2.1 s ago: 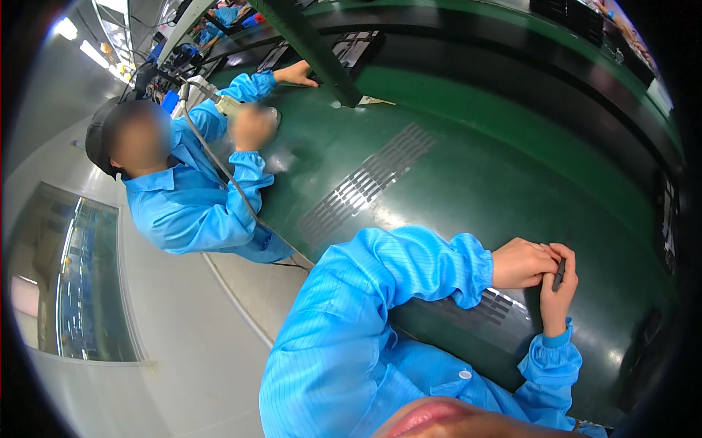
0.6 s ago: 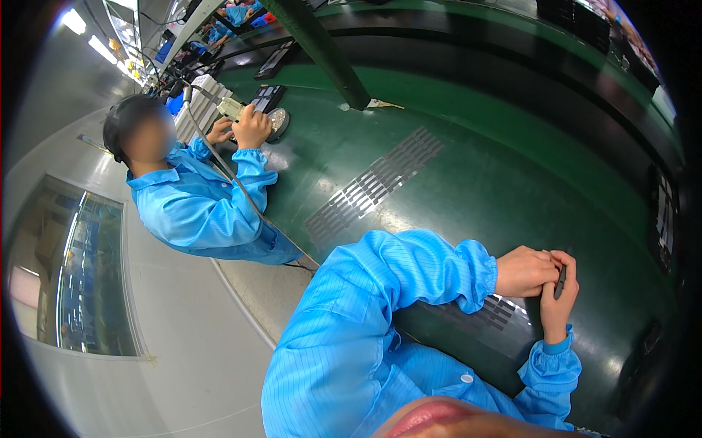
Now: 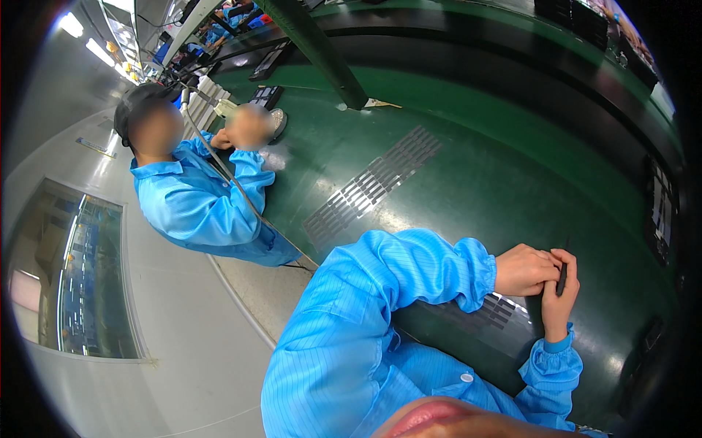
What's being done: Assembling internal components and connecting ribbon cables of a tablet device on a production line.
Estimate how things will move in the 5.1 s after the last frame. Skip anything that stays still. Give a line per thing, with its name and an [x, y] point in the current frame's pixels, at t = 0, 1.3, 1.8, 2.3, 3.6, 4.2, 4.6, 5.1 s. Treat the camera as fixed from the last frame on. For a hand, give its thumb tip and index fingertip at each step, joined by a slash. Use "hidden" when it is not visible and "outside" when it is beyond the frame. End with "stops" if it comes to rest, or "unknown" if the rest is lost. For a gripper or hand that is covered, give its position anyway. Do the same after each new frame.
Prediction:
black tweezers: [563, 275] [563, 300] [566, 303] [567, 302] [659, 261] hidden hidden hidden
open tablet with ribbon cables: [659, 208] [659, 208] [659, 208] [659, 208] [653, 204] [654, 197] [649, 200] [648, 196]
left hand: [544, 288]/[547, 281] [543, 308]/[546, 303] [546, 309]/[551, 306] [547, 309]/[554, 306] [608, 229]/[621, 210] [620, 218]/[634, 195] [621, 225]/[633, 202] [627, 224]/[636, 203]
right hand: [552, 276]/[555, 253] [554, 297]/[556, 276] [557, 296]/[560, 280] [559, 299]/[561, 278] [654, 252]/[668, 257] unknown

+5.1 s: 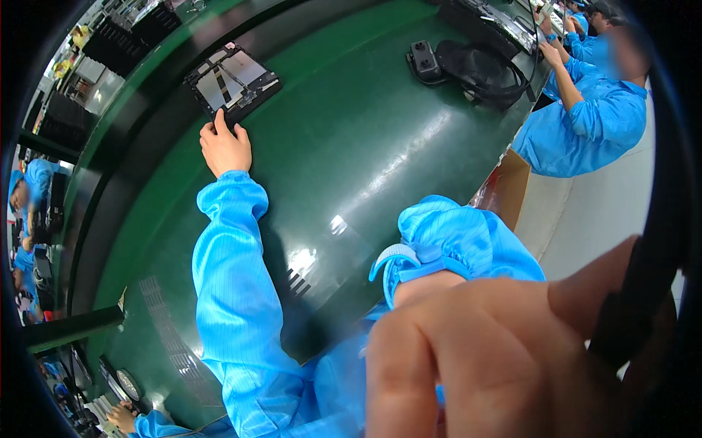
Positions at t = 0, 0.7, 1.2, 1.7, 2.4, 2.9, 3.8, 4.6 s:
black tweezers: [653, 241] [543, 150] [293, 71] [304, 105] [346, 166] [272, 225] stops
open tablet with ribbon cables: [231, 83] [238, 76] [224, 83] [242, 123] [248, 195] stops
left hand: [240, 121]/[224, 106] [242, 120]/[226, 103] [233, 121]/[208, 113] [204, 165]/[205, 158] [267, 274]/[237, 250] [267, 265]/[258, 261] [271, 266]/[260, 261] [266, 292]/[266, 268]
right hand: [347, 323]/[343, 312] [414, 246]/[414, 244] [279, 83]/[285, 70] [285, 116]/[294, 104] [322, 199]/[319, 161] [273, 255]/[265, 243] stops

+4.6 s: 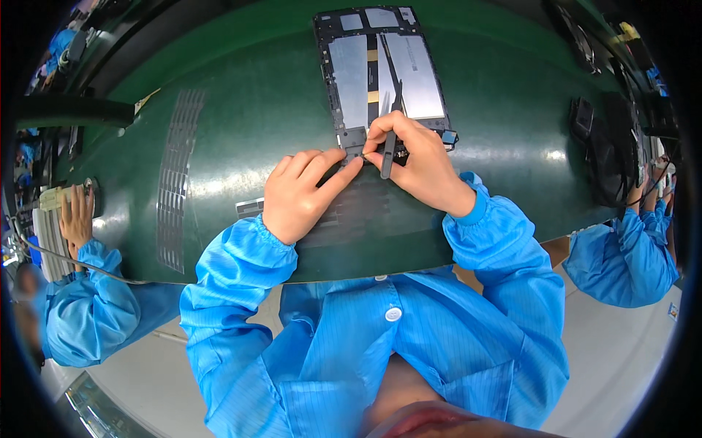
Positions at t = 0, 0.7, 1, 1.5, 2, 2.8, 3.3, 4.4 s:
black tweezers: [393, 129] [447, 137] [423, 158] [427, 148] [414, 160] [412, 177] [403, 176] [384, 105]
small black tape strip: hidden hidden hidden hidden hidden [376, 208] [376, 204] [370, 158]
left hand: [331, 183]/[354, 161] [336, 179]/[358, 156] [339, 179]/[359, 156] [334, 177]/[361, 157] [334, 181]/[355, 160] [350, 237]/[372, 227] [351, 233]/[372, 224] [332, 183]/[347, 165]
right hand: [372, 155]/[375, 135] [416, 146]/[406, 129] [405, 159]/[390, 144] [405, 150]/[396, 140] [394, 162]/[382, 149] [395, 185]/[398, 178] [385, 188]/[393, 181] [365, 105]/[371, 107]

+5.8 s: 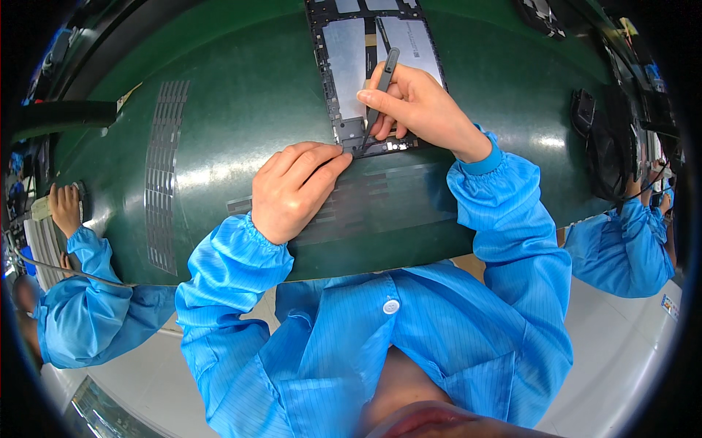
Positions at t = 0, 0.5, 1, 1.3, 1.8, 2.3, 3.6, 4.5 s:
black tweezers: [380, 96] [382, 93] [416, 106] [422, 104] [418, 104] [418, 104] [521, 42] [506, 14]
open tablet with ribbon cables: [539, 15] [539, 15] [539, 15] [539, 15] [539, 15] [539, 15] [539, 15] outside
left hand: [327, 175]/[343, 156] [325, 183]/[354, 156] [320, 176]/[354, 153] [322, 174]/[354, 152] [323, 171]/[358, 149] [323, 173]/[360, 149] [306, 1]/outside [461, 21]/outside
right hand: [359, 94]/[366, 95] [363, 89]/[369, 94] [402, 108]/[409, 105] [405, 106]/[410, 106] [400, 106]/[407, 106] [397, 104]/[406, 106] [509, 33]/[521, 26] [498, 7]/[514, 9]

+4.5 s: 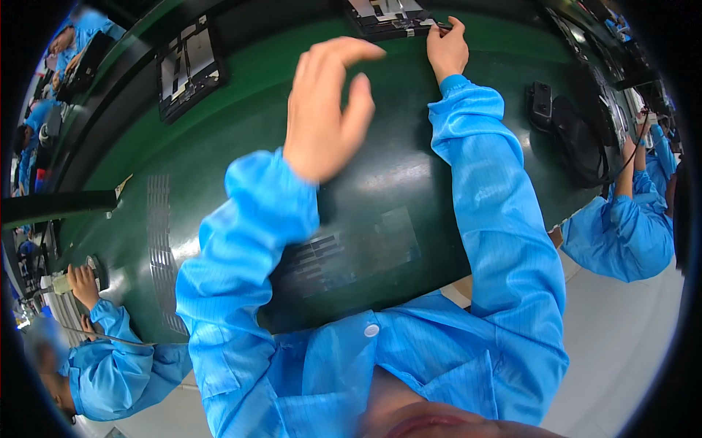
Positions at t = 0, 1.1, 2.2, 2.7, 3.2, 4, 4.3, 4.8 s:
black tweezers: [443, 28] [393, 150] [327, 214] [326, 207] [328, 204] [329, 213] [332, 208] [342, 214]
open tablet with ribbon cables: [389, 13] [314, 143] [303, 151] stops
left hand: [364, 80]/[369, 49] [293, 209]/[261, 156] [295, 232]/[290, 223] [297, 232]/[294, 225] [298, 235]/[295, 228] [296, 242]/[297, 231] [284, 252]/[298, 234] [290, 251]/[304, 230]
right hand: [432, 25]/[451, 20] [367, 179]/[371, 124] [313, 228]/[300, 204] [317, 231]/[302, 211] [317, 229]/[302, 209] [316, 229]/[302, 210] [317, 226]/[303, 207] [322, 225]/[307, 207]

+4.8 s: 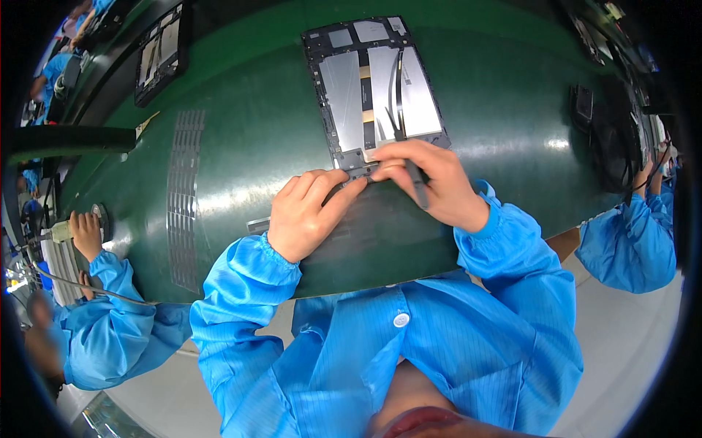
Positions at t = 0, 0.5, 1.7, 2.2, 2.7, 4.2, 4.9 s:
black tweezers: [409, 164] [414, 185] [432, 179] [420, 188] [438, 170] [384, 123] [388, 128]
small black tape strip: hidden hidden hidden [389, 211] [397, 207] [373, 179] [373, 178]
left hand: [338, 203]/[360, 180] [347, 201]/[360, 181] [359, 232]/[373, 219] [370, 241]/[388, 223] [370, 241]/[387, 224] [343, 199]/[350, 188] [332, 207]/[358, 184]
right hand: [385, 174]/[375, 151] [401, 193]/[389, 174] [418, 186]/[401, 180] [403, 199]/[408, 189] [423, 176]/[424, 174] [366, 130]/[375, 135] [369, 132]/[375, 135]

